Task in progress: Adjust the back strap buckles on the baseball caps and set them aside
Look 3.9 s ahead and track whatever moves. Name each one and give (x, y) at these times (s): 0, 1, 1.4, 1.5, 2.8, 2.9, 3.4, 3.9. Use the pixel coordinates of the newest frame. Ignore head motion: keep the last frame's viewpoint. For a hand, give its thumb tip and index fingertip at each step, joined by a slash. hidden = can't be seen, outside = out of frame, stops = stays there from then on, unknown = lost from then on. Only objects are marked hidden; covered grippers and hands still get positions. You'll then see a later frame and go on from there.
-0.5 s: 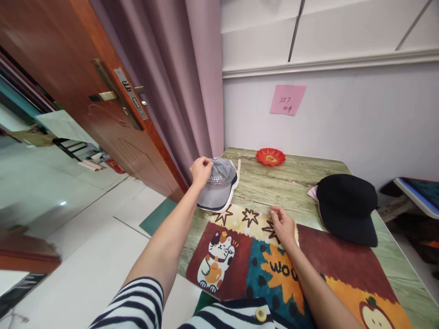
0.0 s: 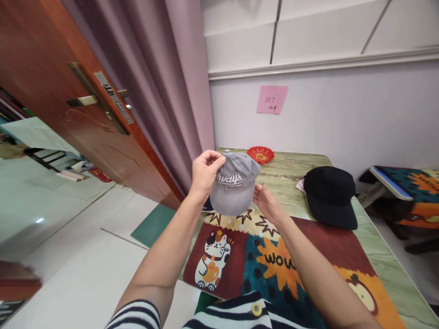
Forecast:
gray baseball cap: (234, 183) (260, 208) (273, 196) (271, 200) (269, 226) (267, 224) (267, 225) (267, 228)
left hand: (227, 159)/(223, 161) (237, 191)/(244, 194) (254, 187)/(255, 189) (255, 193)/(255, 192) unknown
right hand: (263, 185)/(248, 185) (291, 193)/(287, 189) (298, 192)/(295, 184) (294, 198)/(291, 190) (283, 201)/(282, 203) (286, 200)/(285, 204) (270, 203)/(274, 213) (271, 204)/(277, 214)

